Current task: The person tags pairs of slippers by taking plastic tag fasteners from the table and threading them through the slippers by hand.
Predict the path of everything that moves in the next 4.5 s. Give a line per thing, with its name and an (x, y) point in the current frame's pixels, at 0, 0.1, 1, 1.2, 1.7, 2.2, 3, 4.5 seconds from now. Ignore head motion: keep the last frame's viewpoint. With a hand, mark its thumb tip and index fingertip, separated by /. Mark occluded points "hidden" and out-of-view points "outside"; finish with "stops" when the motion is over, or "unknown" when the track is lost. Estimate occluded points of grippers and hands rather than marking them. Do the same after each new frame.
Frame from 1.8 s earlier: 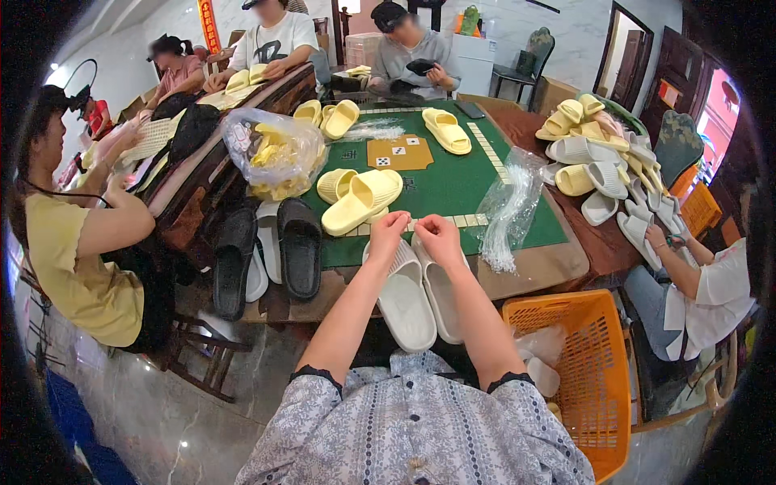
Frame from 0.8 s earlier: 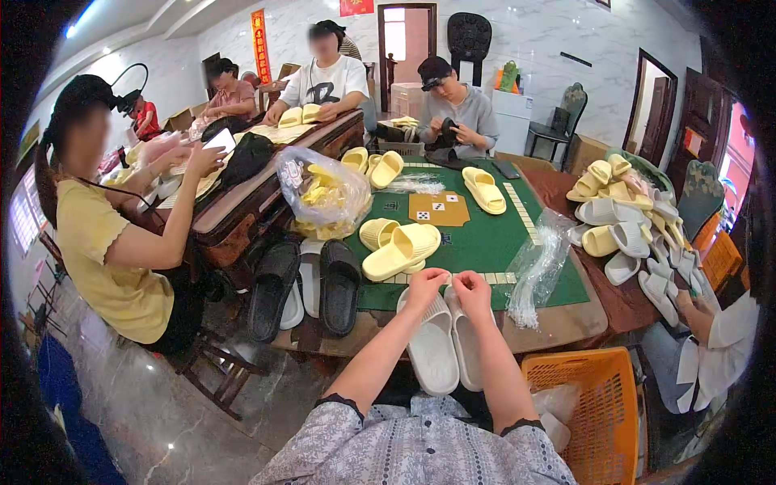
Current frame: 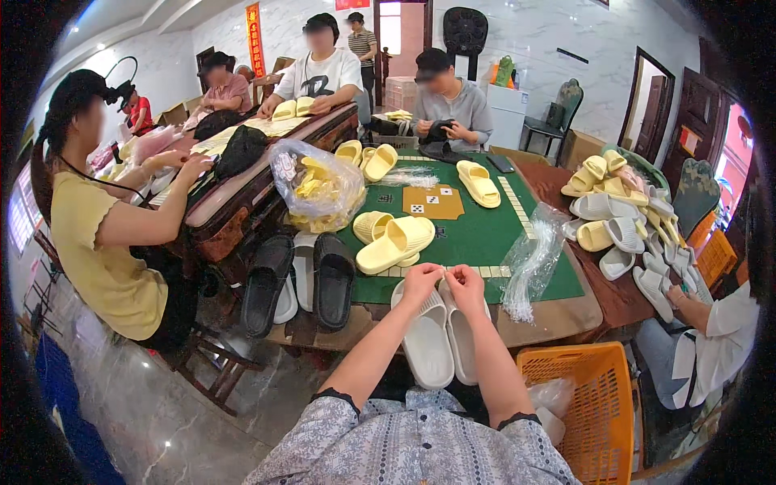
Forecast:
white slipper: (427, 339) (427, 339) (427, 339) (427, 339) (427, 339) (427, 339) (427, 339) (423, 322)
thin plastic tag fastener: (445, 270) (444, 270) (453, 268) (456, 267) (454, 266) (453, 266) (451, 266) (470, 261)
left hand: (442, 271)/(442, 269) (441, 271)/(441, 269) (466, 284)/(461, 266) outside/(164, 261) (119, 441)/(117, 152) (172, 468)/(155, 135) outside/(98, 301) (460, 319)/(438, 310)
right hand: (449, 272)/(450, 275) (447, 272)/(449, 275) (457, 271)/(458, 273) (456, 270)/(458, 273) (455, 271)/(457, 273) (454, 271)/(457, 273) (453, 270)/(454, 272) (473, 263)/(472, 268)

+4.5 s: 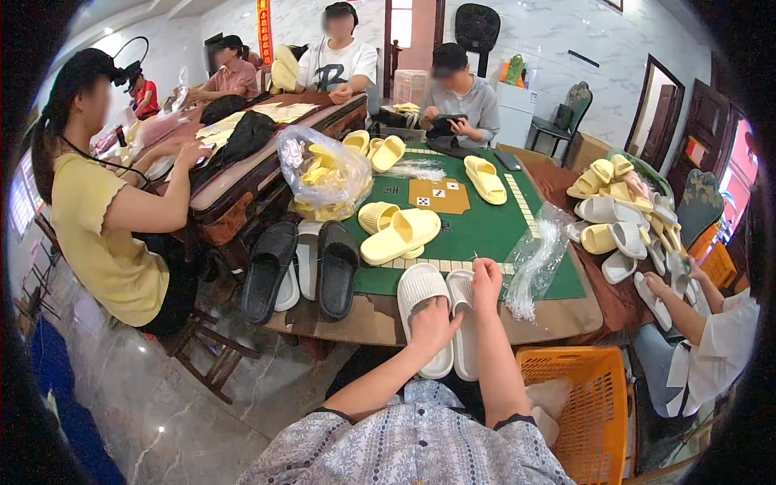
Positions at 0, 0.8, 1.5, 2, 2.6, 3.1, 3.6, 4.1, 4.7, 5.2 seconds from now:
white slipper: (426, 315) (421, 320) (275, 231) (276, 237) stops
white slipper: (463, 324) (465, 333) (326, 237) (323, 242) stops
white slipper: hidden hidden hidden hidden hidden (554, 431) (550, 447) (515, 431) (588, 365) (458, 286)
white slipper: hidden hidden hidden hidden hidden hidden (560, 425) (532, 431) (626, 349) (509, 252)
left hand: (463, 315)/(441, 305) (453, 320)/(441, 318) (305, 218)/(292, 225) (313, 235)/(293, 231) (408, 326)/(411, 313) (409, 325)/(411, 321) (405, 322)/(410, 319) (392, 319)/(396, 317) (414, 330)/(412, 325) (425, 353)/(442, 330)
right hand: (478, 259)/(476, 263) (487, 263)/(484, 262) (464, 291)/(463, 292) (457, 292)/(458, 294) (462, 309)/(458, 308) (579, 422)/(580, 421) (520, 455)/(530, 453) (499, 449)/(516, 449) (568, 384)/(599, 378) (488, 303)/(479, 285)

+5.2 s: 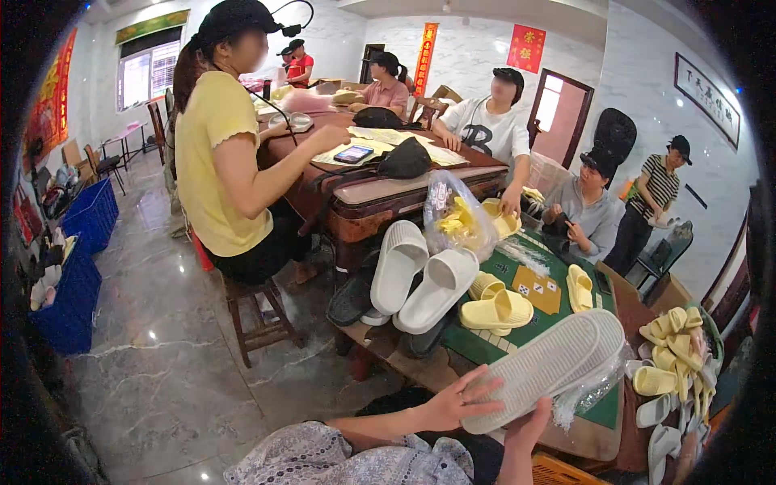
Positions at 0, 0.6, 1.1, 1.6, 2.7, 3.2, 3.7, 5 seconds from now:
white slipper: (531, 373) (514, 390) (520, 399) (468, 387) (480, 387) (479, 387) (478, 380) (476, 393)
white slipper: (582, 361) (565, 380) (578, 396) (555, 387) (526, 389) (519, 393) (519, 391) (514, 408)
left hand: (473, 417)/(503, 404) (463, 420)/(493, 405) (453, 419)/(490, 401) (488, 339)/(486, 336) (493, 370)/(499, 350) (490, 369)/(495, 350) (489, 363)/(492, 345) (488, 378)/(497, 359)
right hand: (547, 397)/(544, 380) (552, 397)/(540, 379) (576, 392)/(576, 387) (534, 391)/(548, 382) (503, 378)/(519, 380) (501, 377)/(518, 375) (503, 368)/(521, 377) (489, 395)/(508, 393)

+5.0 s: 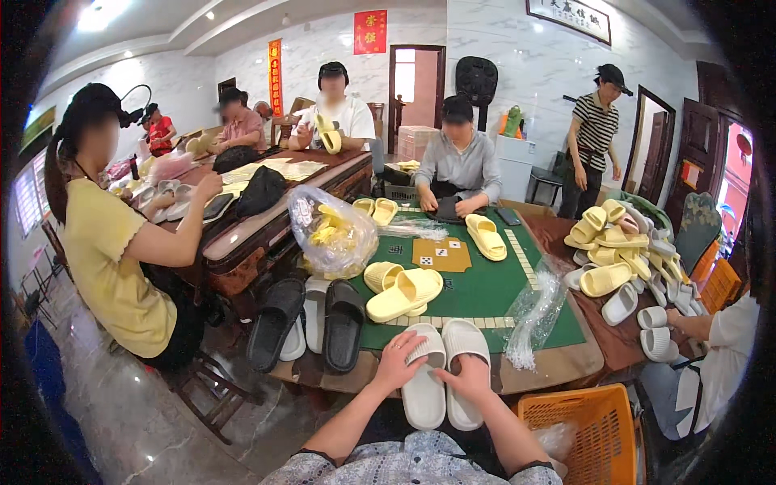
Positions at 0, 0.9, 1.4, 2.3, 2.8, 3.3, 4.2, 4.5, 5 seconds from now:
right hand: (434, 373)/(454, 361) (436, 371)/(454, 360) (437, 373)/(455, 364) (513, 347)/(516, 344) (519, 346)/(524, 341) (520, 347)/(515, 342) (527, 344)/(525, 341) (525, 344)/(525, 342) (526, 332)/(525, 324)

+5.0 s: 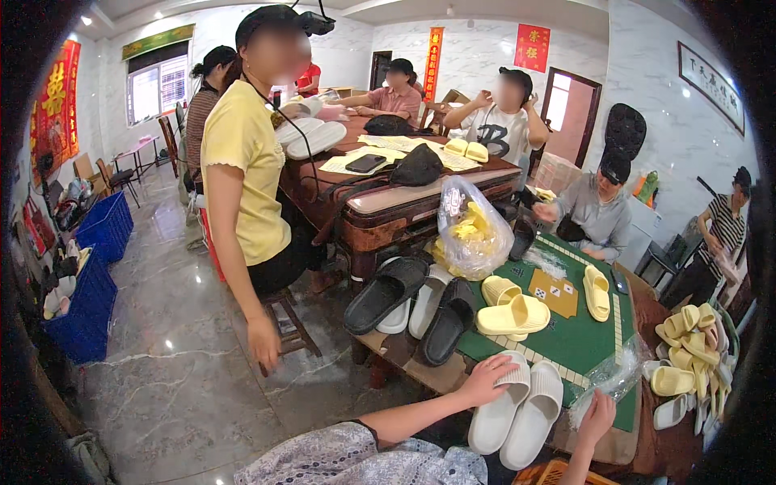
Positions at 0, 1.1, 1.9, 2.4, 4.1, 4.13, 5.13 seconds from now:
thin plastic tag fastener: (593, 388) (556, 381) (514, 386) (539, 411) (505, 407) (505, 407) (506, 414)
left hand: (506, 385)/(517, 365) (511, 389)/(520, 364) (492, 364)/(494, 363) (435, 315)/(442, 316) (505, 390)/(505, 390) stops
right hand: (594, 400)/(597, 391) (559, 388)/(558, 387) (522, 393)/(525, 393) (543, 423)/(547, 414) (509, 421)/(504, 422) (509, 421)/(504, 423) (503, 428)/(505, 431)

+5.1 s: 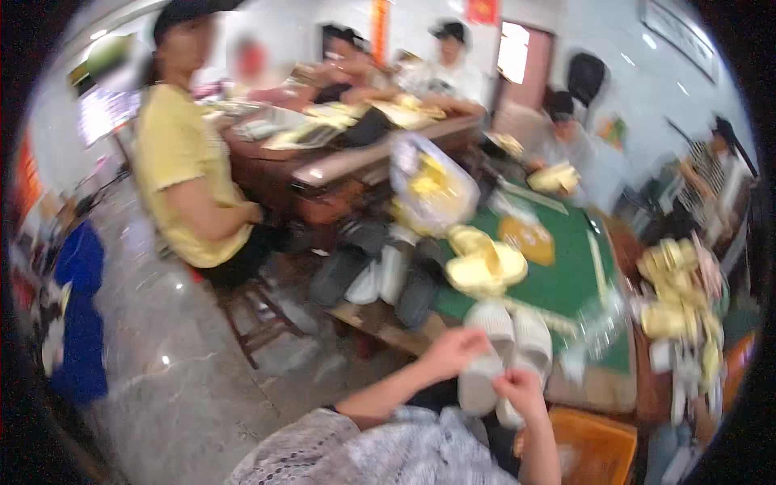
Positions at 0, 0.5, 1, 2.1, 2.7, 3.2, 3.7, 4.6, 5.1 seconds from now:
thin plastic tag fastener: (492, 367) (488, 354) (497, 319) (500, 301) (530, 329) (525, 334) (526, 318) (517, 303) (517, 301)
left hand: (484, 346)/(485, 347) (471, 301)/(472, 297) (497, 309)/(485, 307) (496, 302)/(494, 303) (529, 325)/(526, 322) (529, 328)/(528, 326) (521, 299)/(522, 298) (512, 297)/(516, 295) (513, 297)/(516, 296)
right hand: (493, 383)/(496, 385) (493, 359)/(498, 362) (488, 339)/(498, 341) (596, 370)/(592, 370) (522, 354)/(517, 355) (513, 354)/(508, 356) (530, 347)/(535, 344) (520, 310)/(519, 312) (518, 307)/(518, 310)

